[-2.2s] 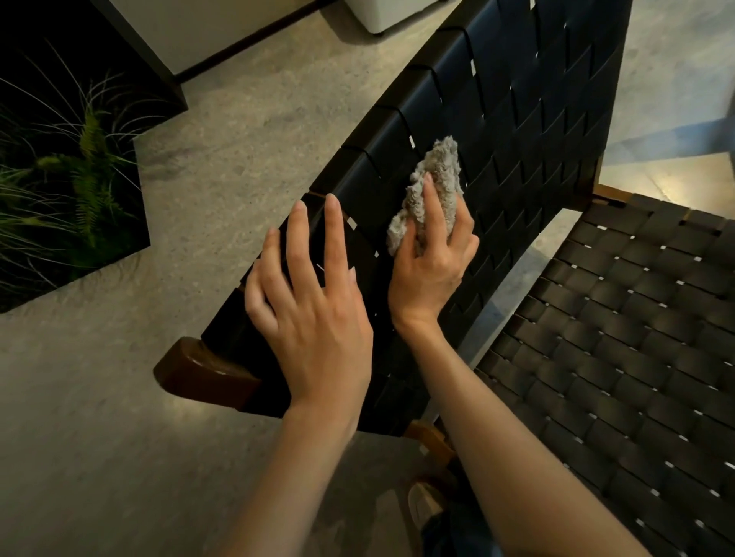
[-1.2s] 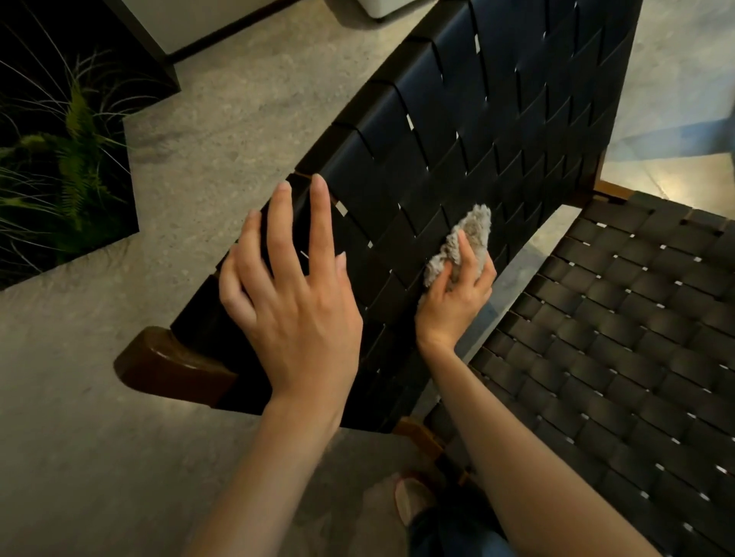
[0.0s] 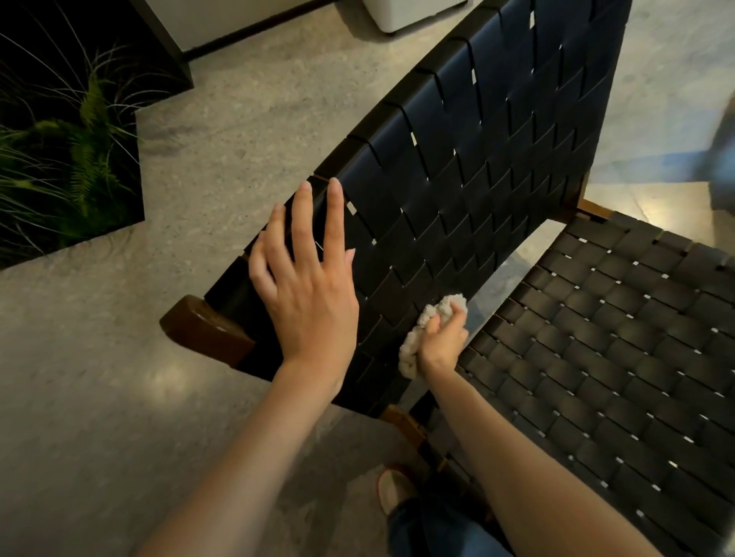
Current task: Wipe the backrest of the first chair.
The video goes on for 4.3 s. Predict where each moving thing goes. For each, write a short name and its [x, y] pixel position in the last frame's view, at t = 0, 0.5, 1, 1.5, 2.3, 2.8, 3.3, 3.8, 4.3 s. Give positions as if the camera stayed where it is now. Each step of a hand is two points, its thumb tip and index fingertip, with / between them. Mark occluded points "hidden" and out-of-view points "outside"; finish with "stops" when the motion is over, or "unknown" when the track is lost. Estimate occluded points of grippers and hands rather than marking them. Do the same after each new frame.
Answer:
gray fluffy cleaning cloth: [428, 327] [457, 275] [480, 143] [434, 71] [460, 163] [474, 289] [465, 174] [475, 285] [473, 54]
left hand: [343, 249]/[323, 188] [317, 267]/[307, 171] [348, 149]/[334, 54] [385, 124]/[394, 66] [418, 113]/[430, 54] [420, 123]/[447, 62] [423, 122]/[447, 56] [424, 126]/[447, 57] [421, 118]/[443, 53]
right hand: [439, 315]/[451, 301] [475, 239]/[496, 185] [500, 85]/[520, 34] [431, 65]/[447, 26] [448, 162]/[468, 142] [488, 272]/[495, 273] [457, 175]/[479, 156] [490, 266]/[497, 276] [476, 41]/[499, 16]

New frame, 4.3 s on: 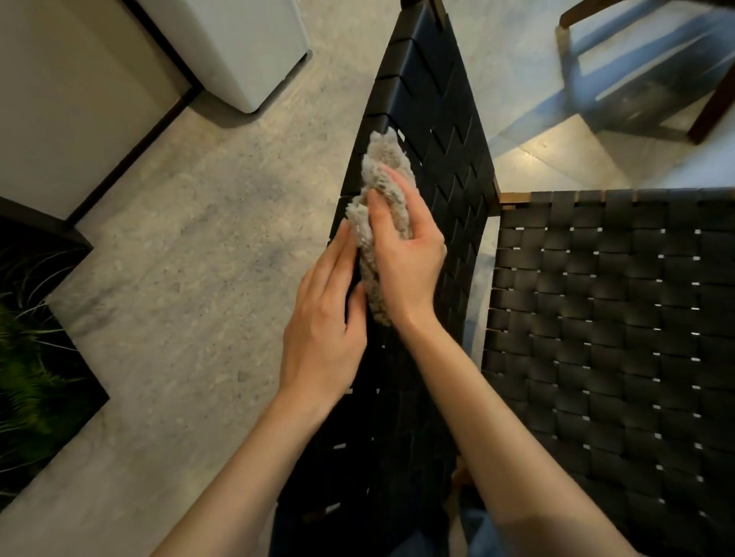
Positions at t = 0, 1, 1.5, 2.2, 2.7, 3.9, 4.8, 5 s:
gray fluffy cleaning cloth: [378, 207] [467, 269] [450, 248] [397, 138] [438, 129] [449, 186] [440, 48] [459, 107]
left hand: [364, 280]/[354, 222] [378, 213]/[371, 159] [375, 213]/[368, 161] [372, 206]/[363, 158] [392, 131]/[386, 79] [392, 127]/[391, 77] [407, 93]/[404, 42] [406, 95]/[403, 45]
right hand: [376, 199]/[384, 169] [471, 264]/[473, 246] [454, 232]/[458, 216] [392, 142]/[396, 119] [434, 131]/[434, 113] [456, 167]/[459, 157] [438, 51]/[440, 24] [461, 102]/[469, 76]

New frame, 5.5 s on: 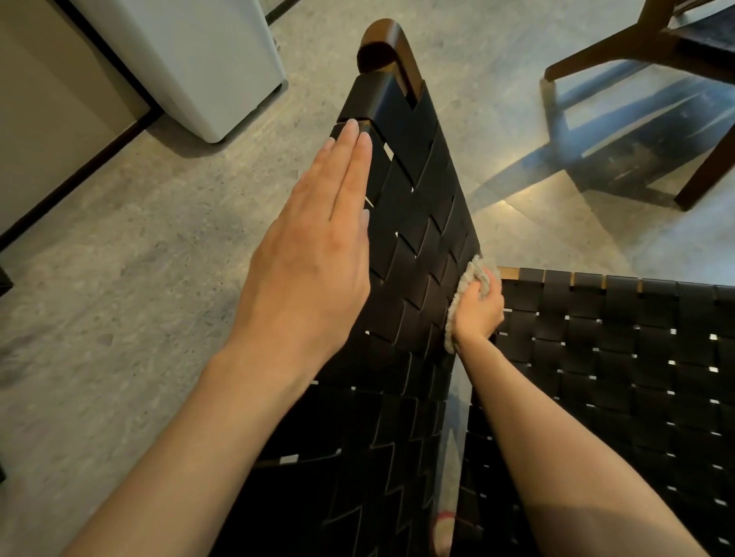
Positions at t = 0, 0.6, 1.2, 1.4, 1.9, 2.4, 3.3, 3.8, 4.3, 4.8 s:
gray fluffy cleaning cloth: [469, 289] [450, 286] [458, 187] [471, 251] [462, 320] [424, 378] hidden hidden hidden hidden
left hand: [359, 210]/[356, 131] [354, 212]/[356, 127] [354, 213]/[361, 130] [352, 214]/[362, 129] [353, 213]/[358, 134] [334, 253]/[332, 181] unknown
right hand: [477, 283]/[480, 268] [469, 262]/[476, 258] [458, 180]/[459, 156] [480, 235]/[480, 219] [475, 302]/[472, 300] [411, 337]/[430, 315] unknown

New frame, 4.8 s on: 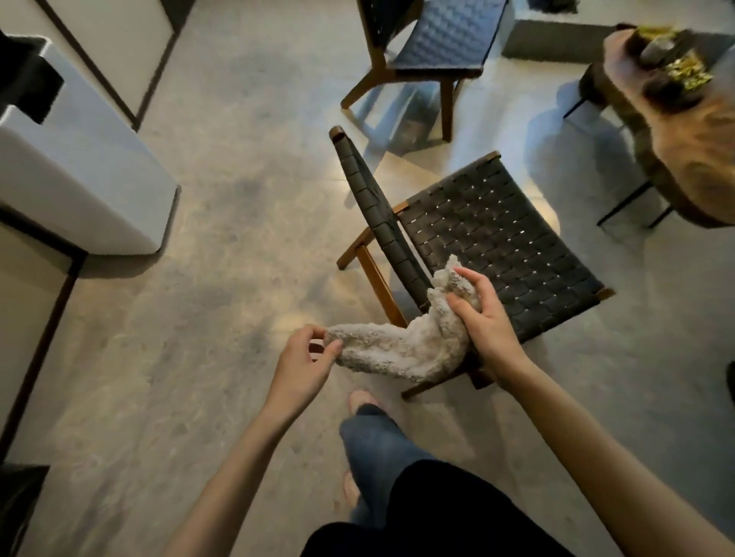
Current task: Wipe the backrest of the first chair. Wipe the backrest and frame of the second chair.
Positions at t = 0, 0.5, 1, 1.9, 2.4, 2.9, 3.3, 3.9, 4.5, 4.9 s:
gray fluffy cleaning cloth: [416, 340] [335, 173] [263, 129] [335, 128] [353, 144] [357, 148] [365, 166] [442, 293] [475, 336] [455, 363]
left hand: [339, 337]/[337, 339] [327, 219]/[330, 190] [268, 113]/[281, 121] [330, 118]/[356, 104] [334, 138]/[360, 130] [334, 149]/[364, 140] [341, 164]/[371, 158] [408, 292]/[447, 286] [438, 330]/[478, 326] [459, 313]/[477, 300]
right hand: [446, 292]/[452, 265] [350, 151]/[368, 145] [255, 147]/[276, 121] [329, 147]/[356, 125] [340, 165]/[358, 151] [346, 167]/[358, 154] [347, 187]/[365, 171] [416, 327]/[445, 304] [459, 372]/[483, 337] [476, 376]/[498, 369]

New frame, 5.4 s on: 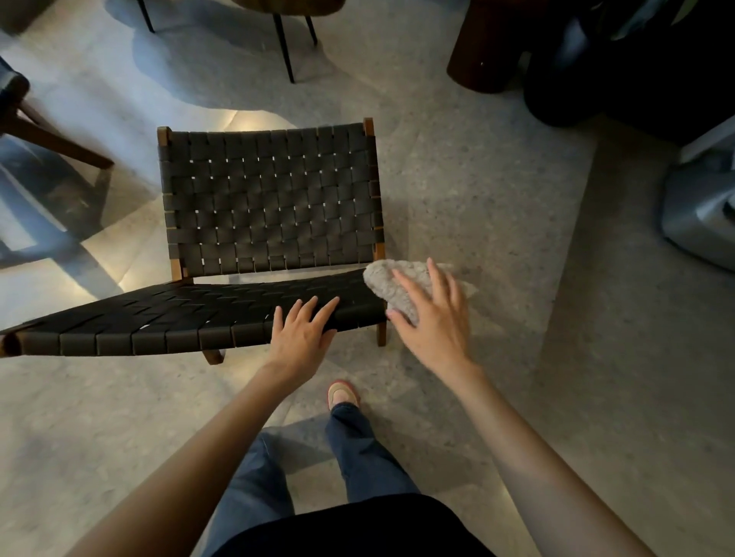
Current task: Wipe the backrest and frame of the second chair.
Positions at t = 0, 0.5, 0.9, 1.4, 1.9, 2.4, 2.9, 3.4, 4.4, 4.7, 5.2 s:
gray fluffy cleaning cloth: [410, 287] [416, 285] [417, 305] [359, 365] [222, 523] [259, 525] [323, 399] [337, 333] [349, 342] [347, 355] [340, 350]
left hand: [334, 326]/[333, 291] [327, 327]/[330, 290] [326, 327]/[329, 290] [323, 389]/[323, 348] [205, 503]/[212, 504] [235, 499]/[248, 484] [302, 404]/[306, 397] [332, 350]/[328, 320] [326, 328]/[321, 321] [340, 360]/[324, 310] [338, 338]/[333, 329]
right hand: [391, 310]/[399, 269] [410, 298]/[423, 280] [428, 337]/[422, 316] [353, 391]/[386, 361] [252, 522]/[258, 499] [286, 507]/[289, 505] [351, 384]/[348, 377] [347, 331]/[347, 322] [369, 331]/[369, 328] [355, 340]/[357, 335] [349, 339]/[349, 332]

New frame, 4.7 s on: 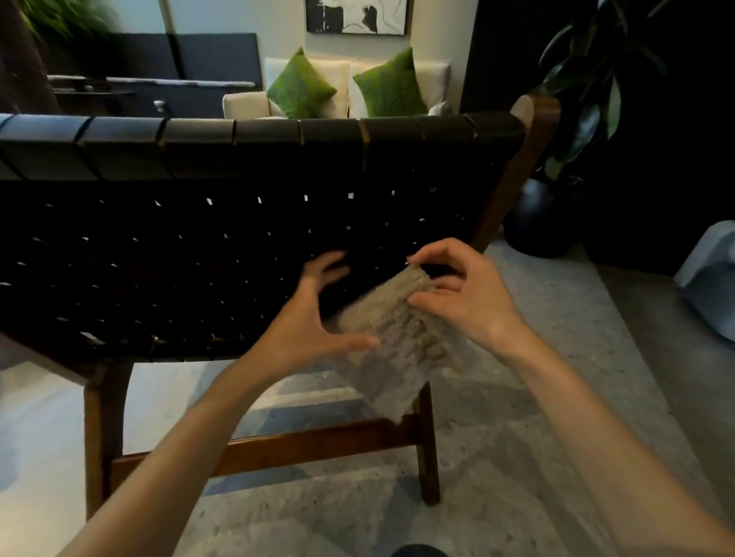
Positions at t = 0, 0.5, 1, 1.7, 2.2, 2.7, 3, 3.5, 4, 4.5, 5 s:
gray fluffy cleaning cloth: [393, 336] [374, 347] [431, 259] [406, 230] [426, 218] [433, 219] [385, 220] [425, 231] [423, 215] [391, 302] [379, 321]
left hand: [378, 338]/[344, 252] [369, 314]/[360, 295] [311, 294]/[306, 226] [288, 290]/[295, 229] [273, 294]/[284, 234] [286, 291]/[292, 229] [284, 295]/[293, 230] [282, 290]/[287, 225] [279, 290]/[288, 227] [282, 308]/[298, 250] [275, 311]/[296, 254]
right hand: [406, 296]/[410, 261] [392, 307]/[390, 295] [453, 228]/[469, 229] [417, 235]/[422, 211] [436, 192]/[441, 182] [426, 225]/[455, 200] [383, 220]/[384, 187] [421, 244]/[462, 202] [408, 210]/[454, 176] [386, 305]/[411, 283] [378, 325]/[394, 312]

